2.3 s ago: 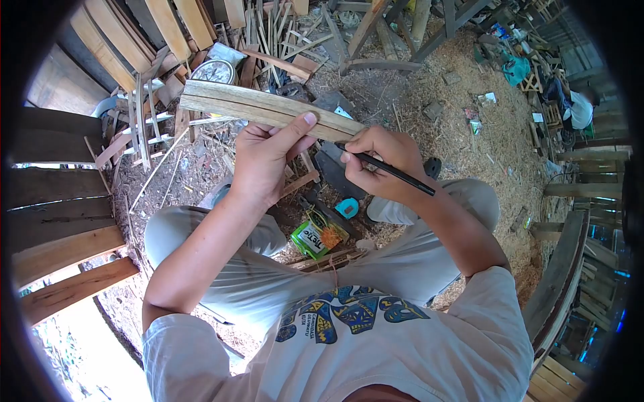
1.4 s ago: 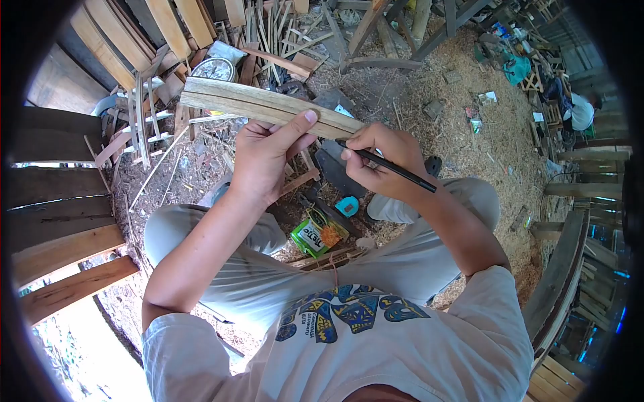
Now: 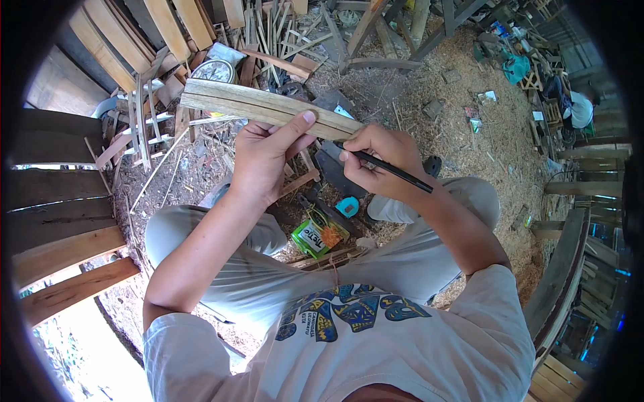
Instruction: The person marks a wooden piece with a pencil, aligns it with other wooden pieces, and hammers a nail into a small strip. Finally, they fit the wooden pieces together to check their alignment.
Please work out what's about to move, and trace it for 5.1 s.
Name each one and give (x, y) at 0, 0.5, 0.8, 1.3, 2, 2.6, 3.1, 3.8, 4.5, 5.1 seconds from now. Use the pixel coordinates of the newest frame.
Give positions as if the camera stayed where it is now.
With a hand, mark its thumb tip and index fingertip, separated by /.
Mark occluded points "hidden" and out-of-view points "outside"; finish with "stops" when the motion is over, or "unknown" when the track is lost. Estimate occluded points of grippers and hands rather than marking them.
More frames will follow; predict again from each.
pale wooden slat: (272, 100) (270, 98) (272, 101) (251, 106) (226, 90) (209, 104) (214, 97) (247, 58) (274, 88) (288, 88)
light wooden template strip: (264, 112) (264, 108) (272, 112) (313, 112) (312, 116) (308, 125) stops
black pencil: (385, 167) (406, 161) (383, 143) (369, 136) hidden hidden hidden hidden hidden hidden
U-shaped wooden frame: (299, 181) (299, 181) (299, 181) (299, 181) (299, 181) (258, 195) (266, 198) (340, 154) (384, 142) (390, 144)
curved brown wooden piece: (308, 159) (308, 159) (308, 159) (308, 159) (308, 159) (308, 159) (289, 146) (332, 113) (395, 112) (399, 134)
left hand: (303, 113)/(305, 109) (297, 107)/(298, 104) (304, 112)/(302, 110) (278, 99)/(270, 100) (218, 69)/(225, 73) (197, 83)/(207, 84) (194, 85)/(212, 80) (228, 46)/(255, 40) (262, 73)/(278, 73) (282, 74)/(298, 76)
right hand: (345, 155)/(352, 143) (354, 143)/(358, 136) (354, 120)/(351, 108) (341, 129)/(337, 134) (329, 126)/(330, 125) (283, 168)/(289, 161) (281, 190)/(289, 178) (349, 141)/(360, 131) (390, 138)/(401, 132) (387, 148)/(397, 145)

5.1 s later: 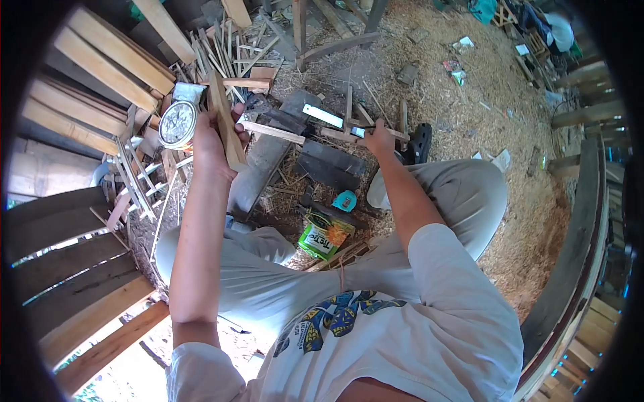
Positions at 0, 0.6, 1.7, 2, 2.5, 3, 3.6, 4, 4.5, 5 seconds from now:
pale wooden slat: (225, 119) (228, 118) (158, 118) (156, 123) (170, 118) (209, 111) (227, 99) (241, 110) (306, 101) (339, 105)
black pencil: hidden hidden hidden hidden hidden (353, 80) (373, 78) (367, 88) hidden hidden
curved brown wooden piece: (366, 116) (361, 108) (227, 112) (238, 132) (253, 133) (294, 71) (323, 65) (334, 87) (364, 120) (363, 119)
left hand: (214, 108)/(230, 103) (217, 106)/(231, 102) (147, 126)/(167, 99) (144, 134)/(159, 107) (161, 131)/(172, 102) (203, 120)/(220, 95) (218, 107)/(234, 88) (233, 112)/(248, 113) (325, 127)/(314, 128) (348, 126)/(344, 115)
right hand: (366, 132)/(375, 125) (371, 117)/(365, 117) (285, 113)/(281, 94) (291, 115)/(275, 99) (306, 134)/(291, 113) (333, 100)/(332, 67) (352, 84)/(353, 66) (349, 99)/(351, 85) (373, 134)/(376, 125) (374, 135)/(375, 125)

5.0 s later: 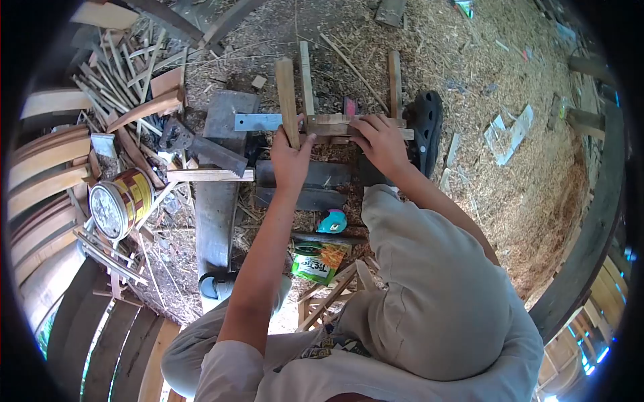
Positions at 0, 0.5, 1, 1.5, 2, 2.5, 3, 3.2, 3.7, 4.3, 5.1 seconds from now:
pale wooden slat: (287, 102) (286, 89) (282, 93) (278, 94) (296, 80) (298, 74) (298, 74) (297, 74) (301, 75) (308, 75) (291, 97)
curved brown wooden piece: (333, 125) (330, 115) (331, 115) (330, 116) (331, 108) (328, 110) (329, 110) (325, 112) (332, 111) (341, 103) (359, 140)
left hand: (310, 134)/(299, 116) (306, 122)/(296, 109) (312, 123)/(296, 115) (310, 125)/(294, 112) (304, 117)/(292, 105) (303, 116)/(288, 99) (301, 117)/(290, 100) (302, 117)/(289, 99) (308, 118)/(289, 102) (308, 118)/(291, 105) (318, 132)/(302, 120)
right hand: (356, 137)/(354, 122) (348, 126)/(349, 115) (351, 127)/(355, 118) (353, 125)/(355, 112) (352, 116)/(345, 100) (341, 116)/(341, 99) (342, 116)/(337, 98) (342, 118)/(333, 99) (343, 118)/(339, 103) (343, 113)/(348, 97) (368, 132)/(362, 121)

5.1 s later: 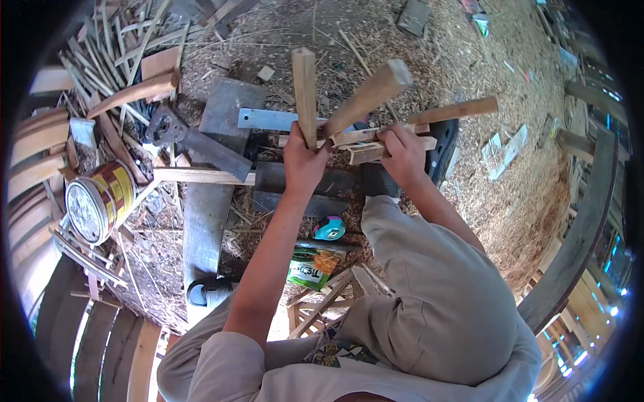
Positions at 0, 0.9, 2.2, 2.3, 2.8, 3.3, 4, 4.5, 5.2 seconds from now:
pale wooden slat: (306, 96) (295, 41) (285, 65) (286, 65) (295, 62) (285, 80) hidden hidden outside
U-shaped wooden frame: (370, 134) (382, 71) (366, 102) (360, 100) (359, 98) (344, 104) outside stops
curved brown wooden piece: (374, 152) (394, 98) (379, 101) (379, 98) (377, 106) (371, 112) outside hidden hidden
left hand: (332, 137)/(315, 123) (349, 83)/(324, 79) (334, 94)/(315, 96) (336, 95)/(316, 96) (338, 99)/(319, 96) (288, 99)/(305, 106) unknown
right hand: (384, 144)/(382, 133) (393, 106)/(397, 77) (379, 115)/(382, 89) (381, 116)/(384, 92) (384, 115)/(387, 96) (376, 121)/(378, 103) outside unknown

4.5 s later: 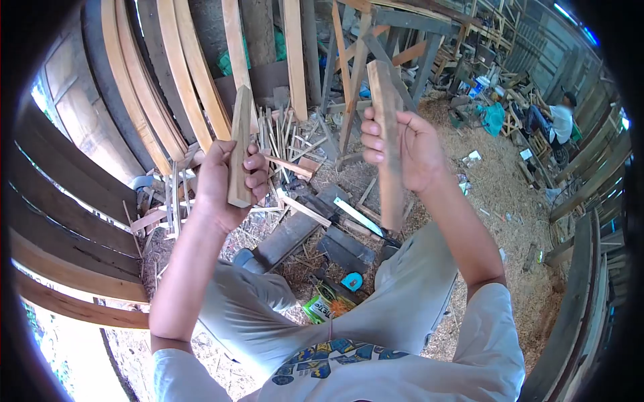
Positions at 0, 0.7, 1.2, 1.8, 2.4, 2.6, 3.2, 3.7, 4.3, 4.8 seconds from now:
pale wooden slat: (240, 146) (277, 181) (277, 182) (284, 175) (290, 167) (288, 163) (281, 145) (288, 145) stops
curved brown wooden piece: (387, 144) (343, 149) (364, 152) (361, 163) (335, 183) (333, 187) (334, 185) (328, 188) stops
left hand: (237, 138)/(250, 147) (270, 178)/(286, 184) (269, 179)/(284, 182) (280, 176)/(289, 178) (279, 178)/(293, 167) (283, 183)/(289, 163) (277, 165)/(288, 156) (283, 189)/(288, 156) (303, 201)/(287, 154) (303, 205)/(289, 157)
right hand: (393, 105)/(363, 109) (344, 150)/(339, 137) (360, 157)/(363, 147) (364, 171)/(365, 169) (348, 191)/(346, 178) (345, 196)/(343, 180) (354, 186)/(347, 170) (352, 189)/(342, 172) stops

